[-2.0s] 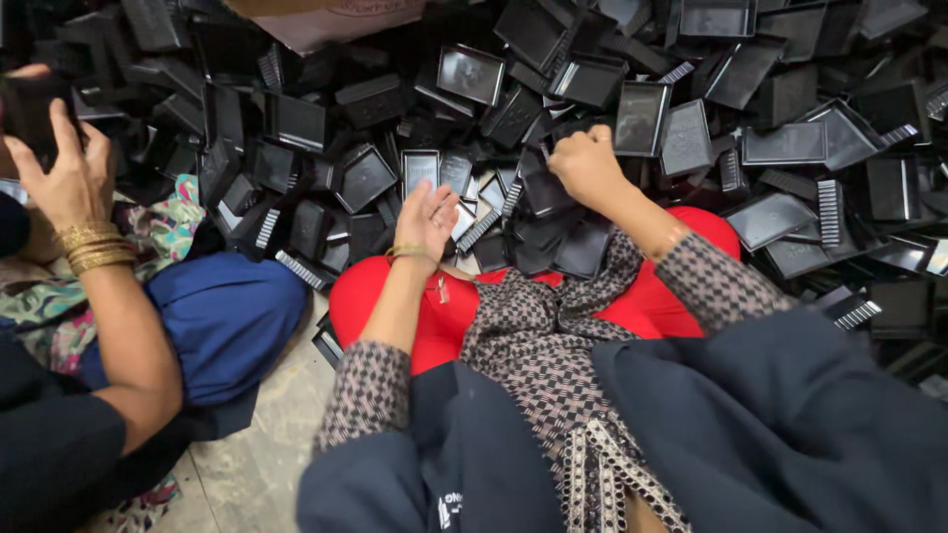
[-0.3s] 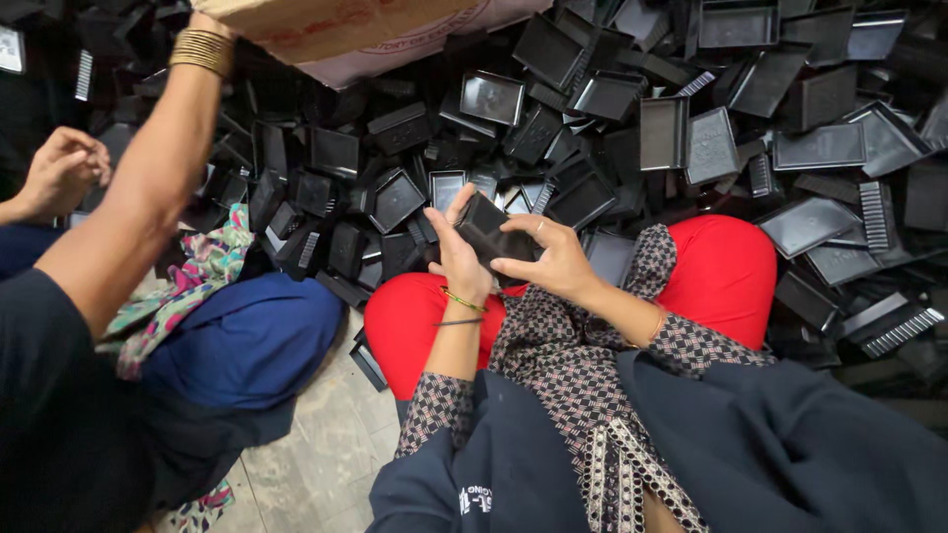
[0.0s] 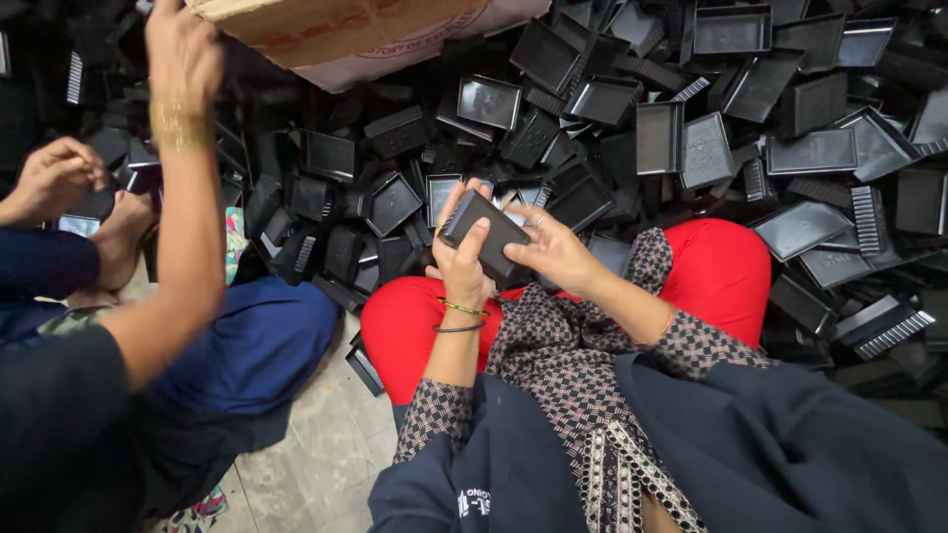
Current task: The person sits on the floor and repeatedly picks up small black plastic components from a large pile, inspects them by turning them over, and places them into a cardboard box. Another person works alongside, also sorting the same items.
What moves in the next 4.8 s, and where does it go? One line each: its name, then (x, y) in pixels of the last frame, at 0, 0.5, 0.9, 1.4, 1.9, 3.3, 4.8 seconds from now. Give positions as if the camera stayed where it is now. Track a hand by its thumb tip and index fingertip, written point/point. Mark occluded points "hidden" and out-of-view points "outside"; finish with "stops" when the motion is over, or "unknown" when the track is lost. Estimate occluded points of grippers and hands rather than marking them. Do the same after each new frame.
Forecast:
black plastic case half: hidden hidden (467, 227) (489, 278) (507, 259) hidden hidden
left hand: (485, 224)/(464, 187) (255, 37)/(215, 40) (481, 211)/(454, 194) (497, 258)/(493, 224) (473, 225)/(488, 225) (396, 227)/(424, 214) (524, 232)/(498, 206)
right hand: (505, 252)/(497, 223) (470, 74)/(465, 69) (492, 228)/(489, 227) (501, 239)/(486, 223) (517, 243)/(517, 218) (527, 156)/(550, 147) (556, 261)/(548, 231)

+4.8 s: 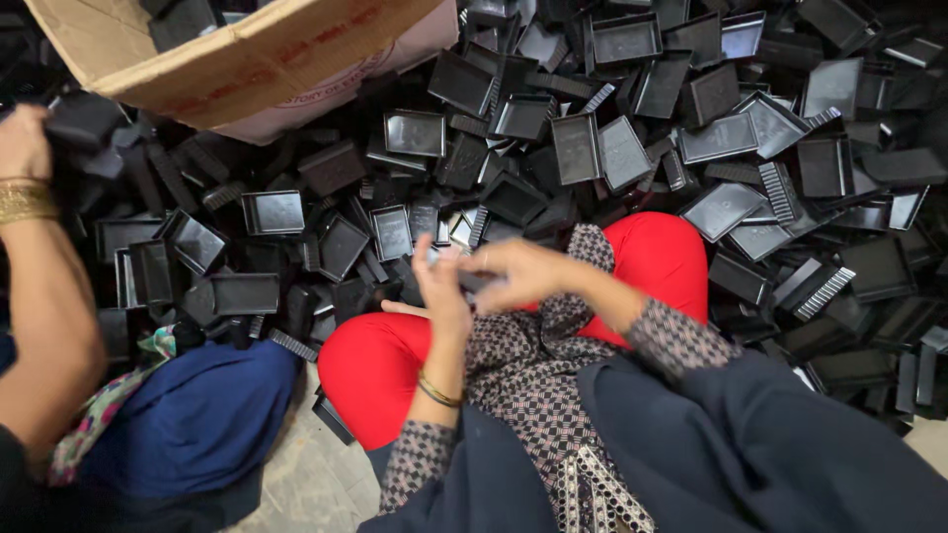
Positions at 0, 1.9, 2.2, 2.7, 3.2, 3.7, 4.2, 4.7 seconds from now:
black plastic case half: hidden hidden hidden (370, 299) (390, 314) (419, 317) (440, 290) (442, 311)
black plastic case half: hidden hidden hidden hidden hidden (451, 237) (426, 238) (451, 263)
left hand: (451, 259)/(423, 235) (270, 268)/(299, 233) (395, 267)/(401, 261) (346, 281)/(350, 269) (364, 297)/(354, 288) (397, 274)/(403, 267) (422, 252)/(422, 237) (438, 258)/(440, 256)
right hand: (487, 282)/(475, 254) (383, 94)/(404, 73) (482, 230)/(491, 225) (483, 263)/(470, 235) (456, 291)/(456, 274) (458, 222)/(454, 205) (456, 264)/(454, 249) (471, 258)/(446, 268)

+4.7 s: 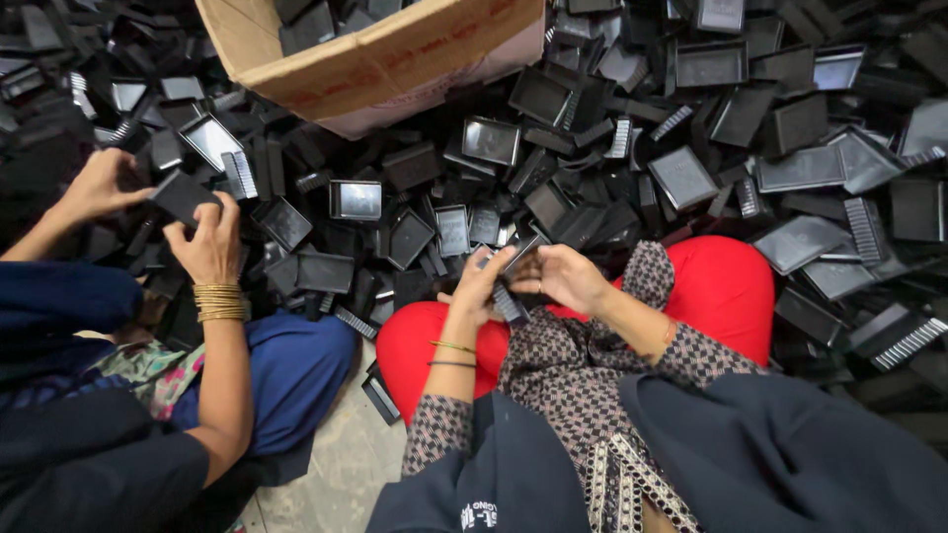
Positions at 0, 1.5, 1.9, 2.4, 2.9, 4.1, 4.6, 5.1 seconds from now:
black plastic case half: (521, 258) (503, 270) (487, 270) (492, 262) hidden hidden hidden hidden
black plastic case half: hidden hidden hidden hidden hidden (349, 215) (373, 213) (405, 215)
black plastic ribbed case: hidden hidden hidden hidden hidden (446, 163) (426, 161) hidden
left hand: (510, 251)/(510, 251) (447, 255)/(479, 221) (481, 256)/(461, 214) (477, 236)/(465, 251) (384, 186)/(408, 185) (352, 225)/(343, 178) (340, 213)/(342, 179) (372, 191)/(379, 185)
right hand: (542, 254)/(517, 261) (515, 292)/(505, 254) (510, 281)/(498, 254) (514, 276)/(507, 248) (475, 25)/(486, 19) (451, 192)/(455, 165) (439, 187)/(442, 151) unknown

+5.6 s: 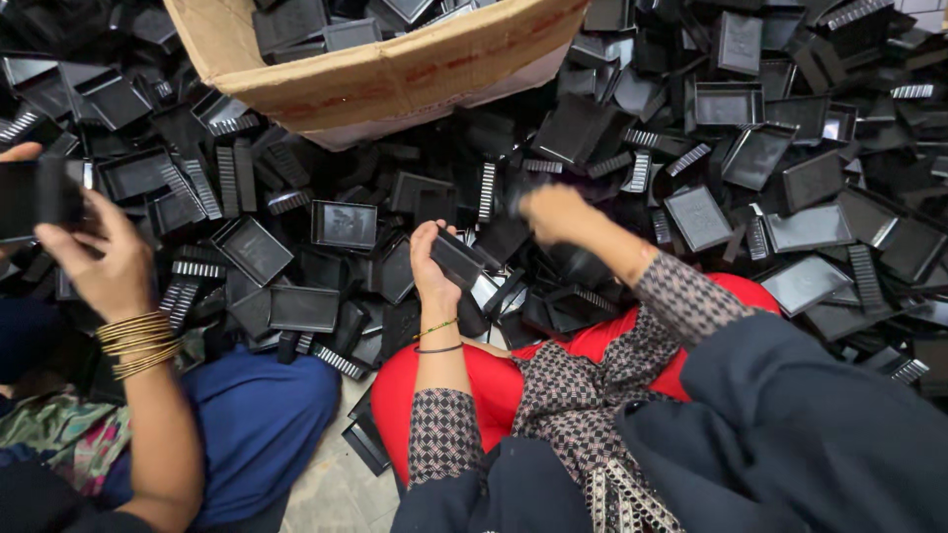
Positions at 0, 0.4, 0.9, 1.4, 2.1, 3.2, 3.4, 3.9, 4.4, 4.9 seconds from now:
black plastic case half: hidden hidden hidden hidden hidden (423, 262) (445, 264) (465, 266) (484, 282) hidden
black plastic case half: hidden hidden hidden hidden hidden hidden hidden hidden (566, 264) (583, 307)
left hand: (434, 222)/(432, 216) (444, 218)/(449, 213) (441, 232)/(470, 210) (471, 238)/(464, 211) (322, 236)/(325, 223) (377, 219)/(372, 211) (421, 231)/(419, 211) (444, 227)/(445, 218) (466, 228)/(472, 231) (570, 312)/(567, 308)
right hand: (528, 219)/(526, 210) (494, 135)/(496, 110) (497, 270)/(500, 231) (496, 279)/(491, 239) (489, 14)/(502, 44) (478, 214)/(471, 197) (548, 260)/(541, 249) (609, 200)/(610, 189) (586, 248)/(594, 227) (611, 347)/(625, 313)

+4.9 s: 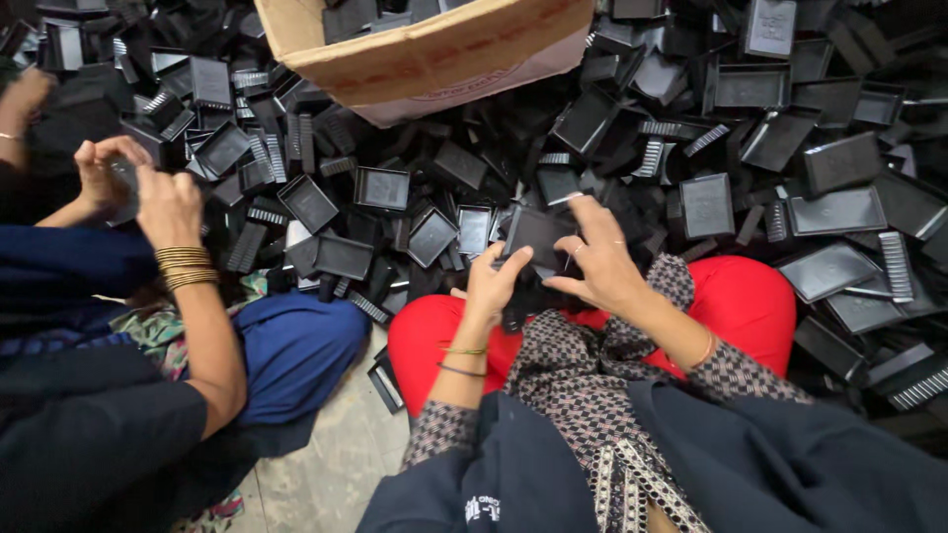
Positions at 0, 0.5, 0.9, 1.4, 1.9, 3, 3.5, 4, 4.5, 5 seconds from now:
black plastic case half: (536, 243) (536, 264) (521, 267) hidden hidden hidden hidden hidden hidden hidden
left hand: (529, 250)/(530, 250) (477, 241)/(517, 217) (527, 257)/(502, 211) (441, 259)/(442, 244) (497, 272)/(499, 268) (471, 247)/(506, 225) (467, 238)/(507, 245) (365, 196)/(395, 197) (514, 264)/(503, 239) (497, 272)/(497, 267)
right hand: (554, 277)/(563, 243) (543, 301)/(543, 254) (547, 275)/(538, 245) unknown

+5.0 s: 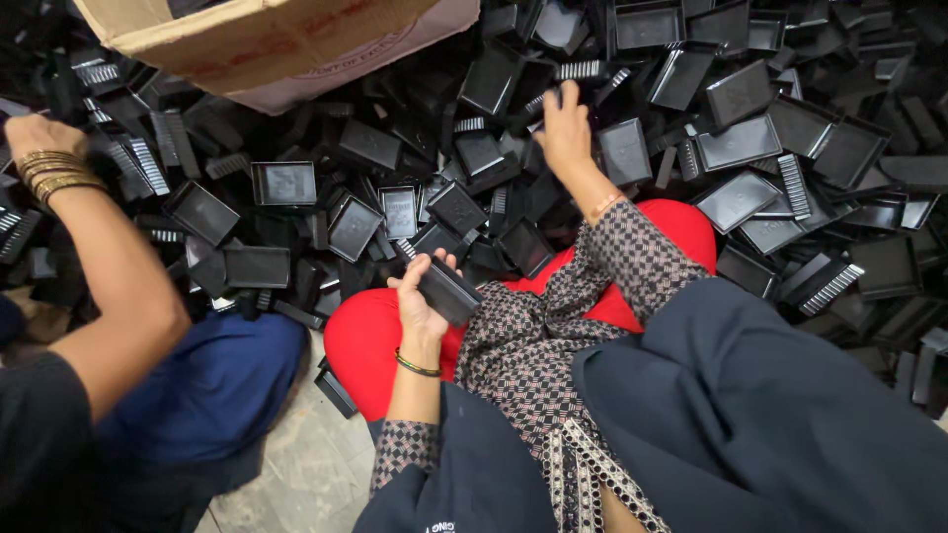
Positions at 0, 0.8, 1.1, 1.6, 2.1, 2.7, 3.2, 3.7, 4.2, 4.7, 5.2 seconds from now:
black plastic case half: hidden (474, 233) (459, 261) (450, 256) hidden hidden hidden hidden hidden hidden hidden
black plastic case half: hidden hidden hidden hidden hidden (446, 263) (414, 267) (416, 273) (455, 294) hidden hidden
black plastic case half: hidden hidden hidden hidden hidden hidden hidden (437, 160) (509, 227) (453, 260) (444, 262)
left hand: (424, 260)/(423, 256) (430, 236)/(440, 223) (381, 236)/(428, 209) (451, 245)/(427, 207) (366, 250)/(370, 238) (449, 258)/(415, 234) (372, 241)/(385, 238) (379, 246)/(385, 243) (448, 250)/(446, 243) (377, 244)/(419, 216) (440, 248)/(418, 214)
right hand: (539, 136)/(548, 91) (487, 276)/(480, 218) (472, 294)/(465, 242) (477, 268)/(465, 239) (426, 110)/(438, 93) (476, 278)/(478, 278) (510, 265)/(512, 261) (466, 173)/(459, 151) (521, 238)/(519, 221) (467, 281)/(461, 237) (467, 270)/(453, 239)

